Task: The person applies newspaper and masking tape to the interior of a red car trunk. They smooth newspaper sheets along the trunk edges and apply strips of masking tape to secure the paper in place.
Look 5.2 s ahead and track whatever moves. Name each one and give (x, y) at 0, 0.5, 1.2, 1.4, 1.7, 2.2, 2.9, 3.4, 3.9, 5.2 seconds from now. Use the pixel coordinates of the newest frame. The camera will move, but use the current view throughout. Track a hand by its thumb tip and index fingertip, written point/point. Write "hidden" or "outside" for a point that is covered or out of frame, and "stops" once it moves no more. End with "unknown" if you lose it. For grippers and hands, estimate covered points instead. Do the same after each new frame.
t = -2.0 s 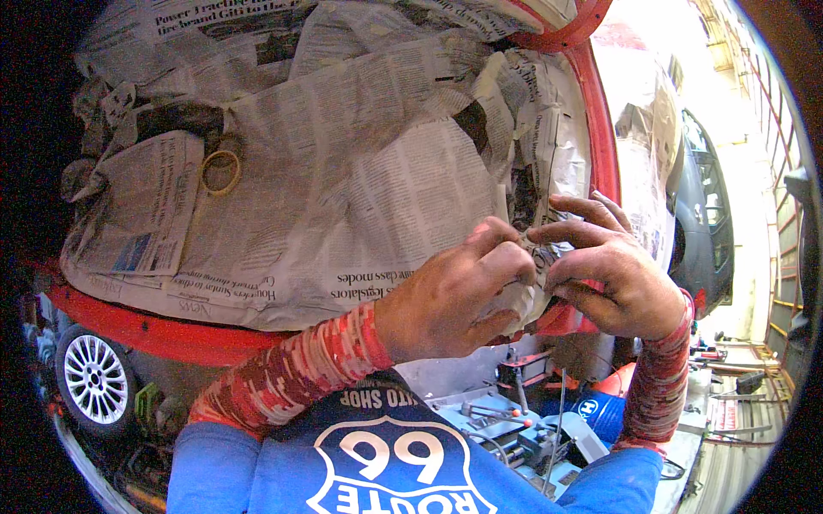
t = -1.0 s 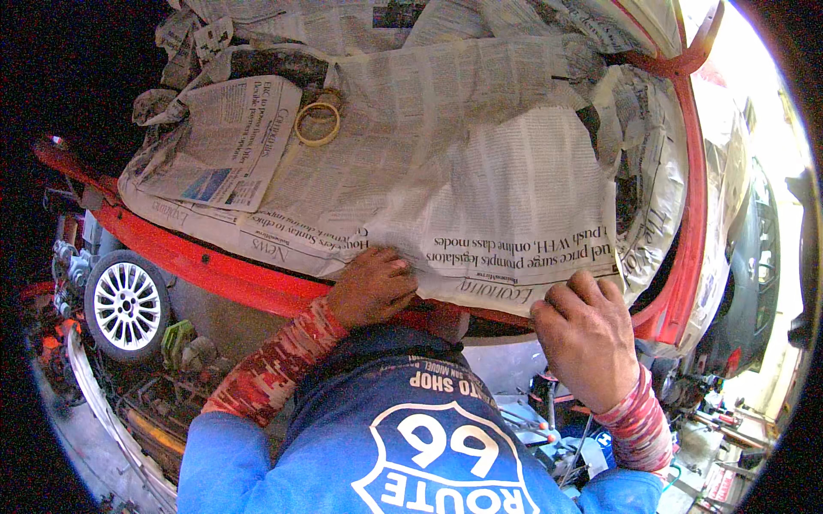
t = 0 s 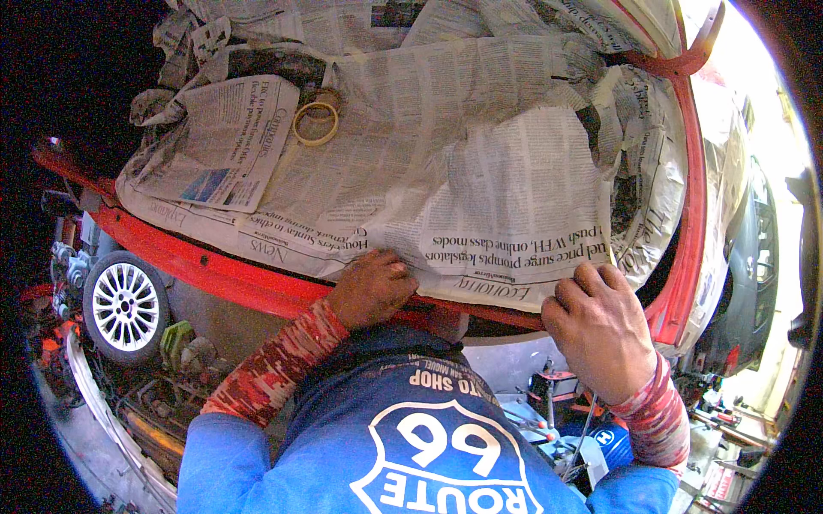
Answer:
newspaper sheet headed 'Economy': (517, 213) (520, 214) (522, 215) (520, 219) (520, 218) (522, 217) (536, 210) (538, 208) (536, 207) (546, 202)
left hand: (403, 300)/(409, 287) (406, 307)/(413, 290) (406, 304)/(416, 282) (405, 307)/(414, 287) (409, 308)/(419, 288) (445, 329)/(461, 304) (551, 346)/(581, 318) (571, 344)/(593, 304) (571, 347)/(604, 318) (591, 328)/(598, 308)
right hand: (555, 328)/(560, 318) (556, 330)/(561, 316) (560, 330)/(564, 317) (557, 334)/(561, 320) (558, 337)/(561, 326) (561, 350)/(564, 338) (653, 297)/(641, 265) (643, 295)/(633, 286) (647, 300)/(639, 285) (645, 308)/(647, 295)

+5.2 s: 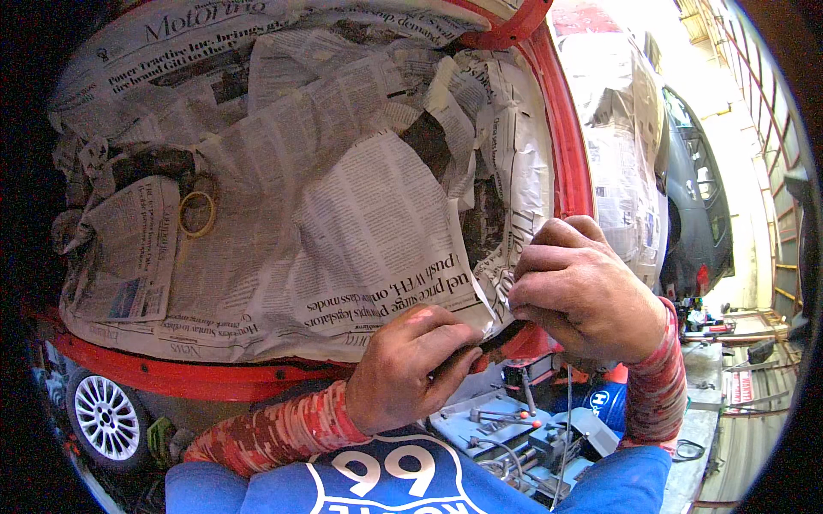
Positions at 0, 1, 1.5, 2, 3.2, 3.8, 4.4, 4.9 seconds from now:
roll of cream masking tape: (197, 213) (197, 213) (197, 213) (197, 213) (197, 213) (212, 211) (262, 327) (404, 433)
newspaper sheet headed 'Economy': (383, 247) (378, 249) (379, 247) (379, 247) (372, 267) stops
left hand: (473, 358)/(472, 338) (449, 368)/(445, 349) (459, 346)/(484, 307) (480, 341)/(496, 313) (250, 300)/(252, 279) (220, 240)/(217, 224) (254, 369)/(255, 335) (371, 469)/(390, 447)
right hand: (533, 320)/(529, 308) (521, 316)/(503, 297) (526, 283)/(507, 272) (540, 303)/(513, 268) (583, 310)/(572, 291) (504, 449)/(499, 432) (328, 441)/(345, 410) (371, 466)/(389, 437)

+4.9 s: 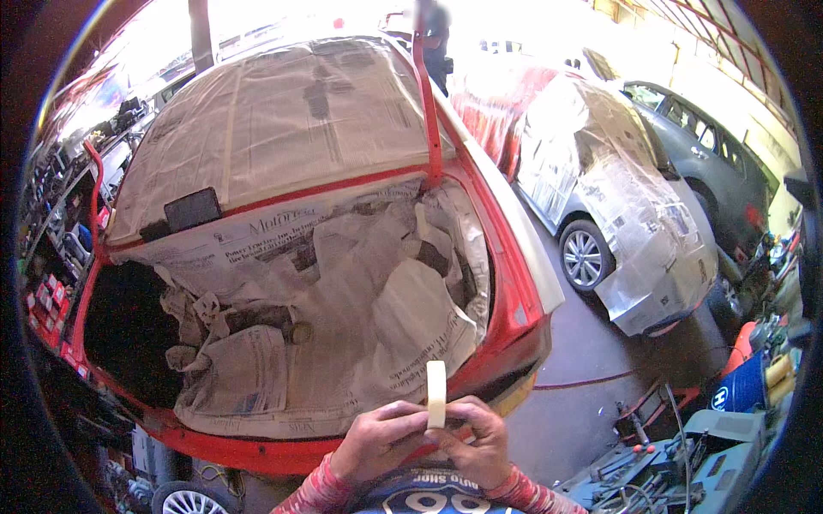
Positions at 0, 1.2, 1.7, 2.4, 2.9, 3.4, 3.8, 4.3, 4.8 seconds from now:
roll of cream masking tape: (436, 393) (553, 413) (531, 427) (487, 433) (465, 432) (483, 436) (474, 432) (481, 440) (491, 440)
left hand: (429, 441)/(436, 415) (515, 441)/(530, 419) (492, 449)/(503, 427) (446, 441)/(447, 429) (462, 463)/(461, 445) (461, 466)/(471, 450) (464, 468)/(468, 448) (465, 463)/(474, 448) (469, 461)/(462, 442)
right hand: (426, 432)/(435, 410) (586, 392)/(561, 397) (529, 445)/(518, 429) (484, 466)/(499, 448) (459, 469)/(469, 448) (465, 470)/(479, 448) (472, 466)/(476, 449) (495, 458)/(504, 440) (486, 475)/(503, 455)

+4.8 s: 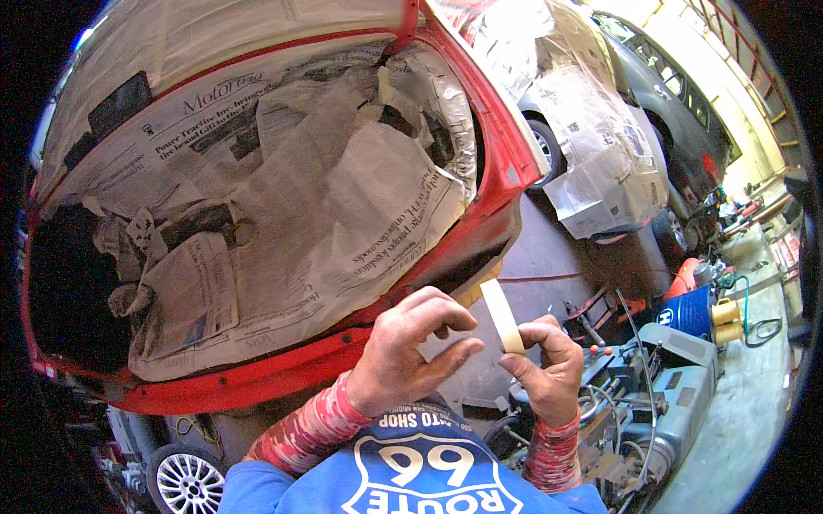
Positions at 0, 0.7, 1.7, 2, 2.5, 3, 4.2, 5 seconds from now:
roll of cream masking tape: (503, 317) (487, 330) (489, 309) (511, 263) (563, 159) (527, 115) (449, 91) (442, 88)
left hand: (482, 346)/(470, 322) (466, 343)/(463, 325) (468, 359)/(462, 340) (510, 321)/(522, 286) (562, 217)/(575, 185) (534, 152)/(536, 101) (436, 69)/(436, 68) (425, 73)/(439, 71)
right hand: (492, 363)/(507, 338) (461, 366)/(479, 344) (458, 358)/(486, 333) (520, 330)/(536, 275) (594, 184)/(598, 149) (532, 72)/(530, 73) (401, 45)/(407, 38) (397, 45)/(402, 36)

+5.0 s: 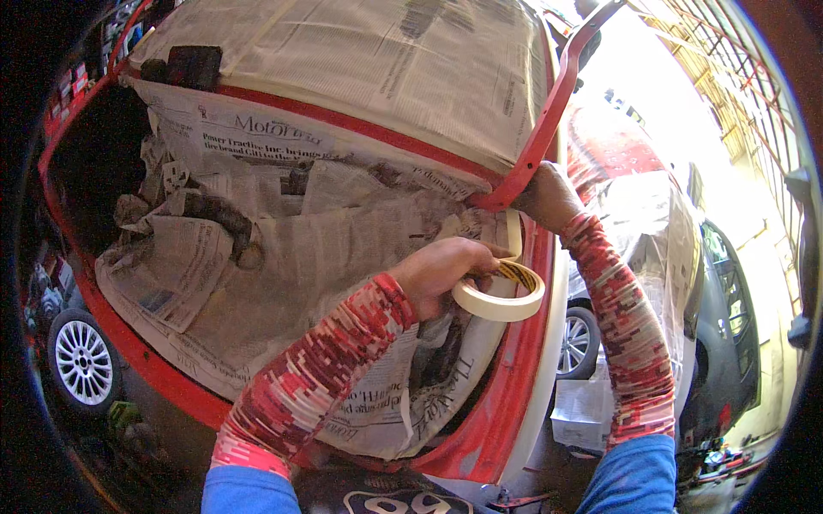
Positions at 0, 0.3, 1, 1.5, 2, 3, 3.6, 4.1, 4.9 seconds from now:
roll of cream masking tape: (499, 290) (500, 289) (496, 287) (500, 290) (494, 292) (491, 289) (483, 299) (478, 295) (480, 303)
right hand: (495, 196)/(509, 185) (503, 194)/(509, 180) (495, 193)/(509, 186) (495, 195)/(508, 186) (497, 188)/(508, 180) (504, 207)/(506, 203) (501, 216)/(502, 194) (508, 234)/(509, 200) (506, 234)/(505, 190)

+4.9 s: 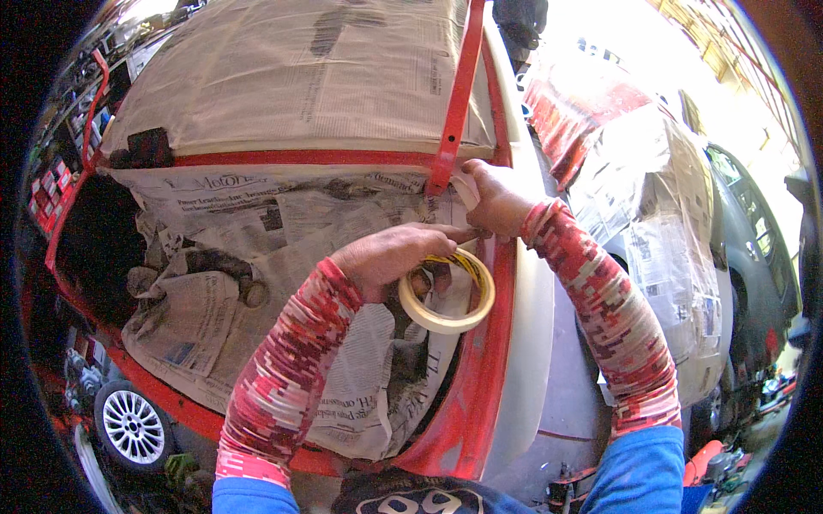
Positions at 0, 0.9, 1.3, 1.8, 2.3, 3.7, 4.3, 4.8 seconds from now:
roll of cream masking tape: (446, 290) (450, 378) (453, 384) (456, 390) (463, 383) stops
left hand: (456, 249)/(467, 238) (452, 339)/(471, 286) (460, 355)/(479, 285) (479, 342)/(477, 283) (474, 338)/(477, 284) (466, 339)/(498, 289) (459, 343)/(493, 287) (467, 361)/(482, 299)
right hand: (471, 213)/(461, 169) (479, 214)/(470, 169) (481, 221)/(475, 178) (482, 234)/(495, 227) (486, 232)/(497, 227) (482, 208)/(476, 201) (505, 227)/(480, 227) (519, 272)/(477, 264)

